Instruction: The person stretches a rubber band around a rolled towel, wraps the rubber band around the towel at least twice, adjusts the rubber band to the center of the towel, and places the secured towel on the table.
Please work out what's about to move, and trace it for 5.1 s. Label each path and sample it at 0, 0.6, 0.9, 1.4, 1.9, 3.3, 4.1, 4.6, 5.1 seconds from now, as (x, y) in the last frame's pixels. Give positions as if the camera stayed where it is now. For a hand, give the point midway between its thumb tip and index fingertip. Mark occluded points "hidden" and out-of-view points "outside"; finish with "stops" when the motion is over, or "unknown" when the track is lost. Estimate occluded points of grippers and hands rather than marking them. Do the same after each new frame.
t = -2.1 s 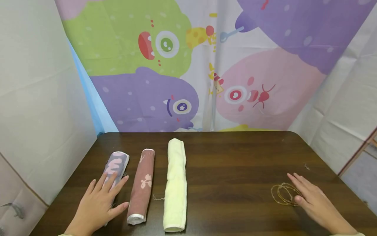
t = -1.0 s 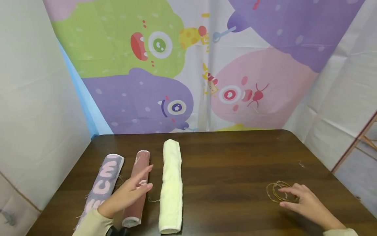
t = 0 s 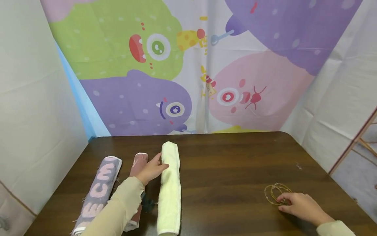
pale yellow rolled towel: (170, 187) (170, 187) (170, 187) (172, 186) (173, 187) (176, 178) (190, 182) (200, 185) (204, 186)
yellow rubber band: (274, 195) (274, 195) (274, 195) (275, 195) (274, 193) (277, 184) (270, 177) (252, 159) (245, 150)
left hand: (164, 156) (164, 156) (166, 157) (169, 159) (171, 160) (182, 156) (192, 164) (203, 169) (207, 173)
right hand: (271, 201) (270, 202) (270, 202) (273, 202) (273, 199) (278, 177) (265, 168) (245, 151) (237, 141)

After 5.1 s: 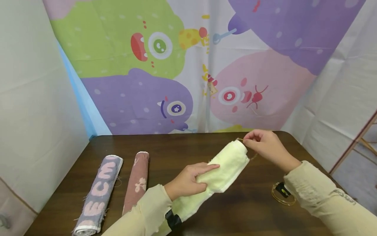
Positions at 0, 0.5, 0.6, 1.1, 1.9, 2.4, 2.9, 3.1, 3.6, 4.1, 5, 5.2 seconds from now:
pale yellow rolled towel: (206, 186) (211, 187) (212, 186) (209, 183) (208, 180) (211, 184) (211, 185) (211, 186) (207, 187) (206, 185) (200, 184) (198, 184)
yellow rubber band: (247, 149) (243, 149) (243, 147) (239, 144) (232, 139) (227, 143) (223, 144) (225, 142) (217, 150) (213, 153) (215, 148) (217, 149)
left hand: (209, 172) (214, 172) (214, 170) (211, 164) (205, 157) (215, 154) (221, 145) (223, 151) (211, 153) (205, 153) (202, 143) (200, 144)
right hand: (239, 141) (238, 142) (238, 143) (233, 149) (230, 151) (225, 155) (220, 155) (220, 156) (222, 153) (216, 154) (226, 154) (229, 151)

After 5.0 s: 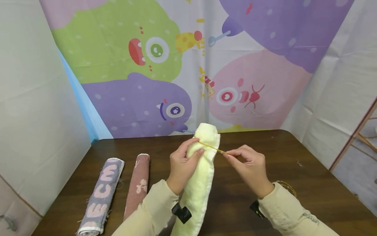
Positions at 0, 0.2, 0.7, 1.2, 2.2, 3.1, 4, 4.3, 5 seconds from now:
pale yellow rolled towel: (199, 183) (197, 183) (195, 184) (195, 184) (196, 186) (195, 187) (199, 188) (201, 191) (202, 193)
yellow rubber band: (212, 147) (214, 148) (213, 149) (214, 152) (217, 154) (220, 154) (224, 157) (223, 161) (222, 166)
left hand: (199, 143) (197, 144) (197, 146) (196, 145) (200, 149) (199, 151) (205, 154) (209, 157) (213, 165)
right hand: (223, 153) (226, 150) (224, 153) (222, 160) (230, 155) (232, 157) (220, 151) (221, 159) (218, 167)

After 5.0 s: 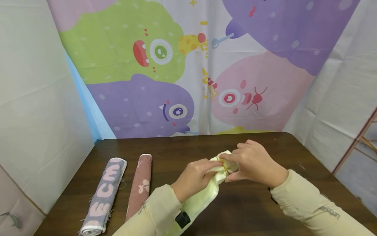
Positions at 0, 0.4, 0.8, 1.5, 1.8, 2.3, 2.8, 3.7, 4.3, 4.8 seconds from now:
pale yellow rolled towel: (204, 193) (205, 192) (204, 194) (204, 197) (203, 197) (203, 196) (205, 195) (201, 184) (204, 181) (214, 185)
yellow rubber band: (225, 167) (225, 168) (223, 170) (223, 177) (220, 175) (213, 171) (212, 169) (194, 144) (183, 143) (185, 162)
left hand: (216, 166) (217, 163) (213, 166) (209, 172) (206, 169) (204, 164) (207, 162) (186, 142) (177, 141) (177, 152)
right hand: (220, 167) (219, 168) (221, 170) (227, 173) (225, 178) (211, 173) (212, 168) (203, 172) (206, 190) (223, 190)

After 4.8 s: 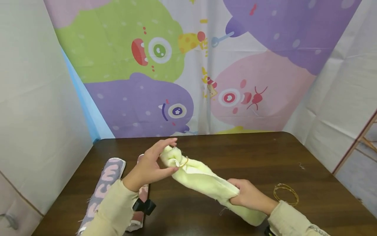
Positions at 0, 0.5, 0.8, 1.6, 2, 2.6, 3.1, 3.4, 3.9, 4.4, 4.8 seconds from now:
pale yellow rolled towel: (213, 186) (219, 190) (218, 190) (212, 192) (212, 192) (214, 193) (210, 190) (214, 192) (219, 200) (215, 200) (215, 201)
yellow rubber band: (184, 163) (183, 179) (184, 177) (187, 182) (188, 182) (191, 186) (197, 183) (198, 188) (200, 186) (191, 189) (190, 191)
left hand: (176, 152) (179, 174) (178, 172) (182, 173) (185, 172) (184, 175) (177, 170) (185, 170) (195, 187) (192, 174) (190, 175)
right hand: (223, 191) (229, 188) (226, 188) (188, 180) (188, 175) (195, 177) (201, 181) (199, 186) (200, 180) (192, 182) (191, 180)

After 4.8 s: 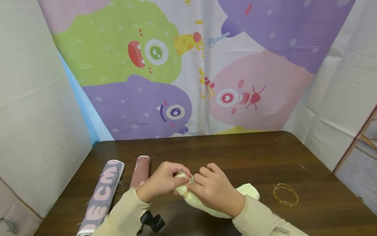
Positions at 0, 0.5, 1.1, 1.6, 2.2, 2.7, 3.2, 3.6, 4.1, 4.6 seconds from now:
pale yellow rolled towel: (212, 202) (211, 201) (205, 202) (214, 201) (213, 201) (207, 204) (207, 204) (203, 201) (198, 190) (200, 185)
yellow rubber band: (187, 192) (190, 193) (198, 194) (205, 191) (202, 190) (192, 190) (191, 190) (194, 193) (203, 191) (203, 187)
left hand: (188, 176) (186, 176) (180, 171) (190, 191) (190, 182) (189, 176) (189, 177) (186, 174) (176, 165) (185, 163)
right hand: (188, 181) (190, 191) (201, 197) (207, 182) (203, 181) (191, 182) (193, 180) (196, 190) (205, 197) (198, 185)

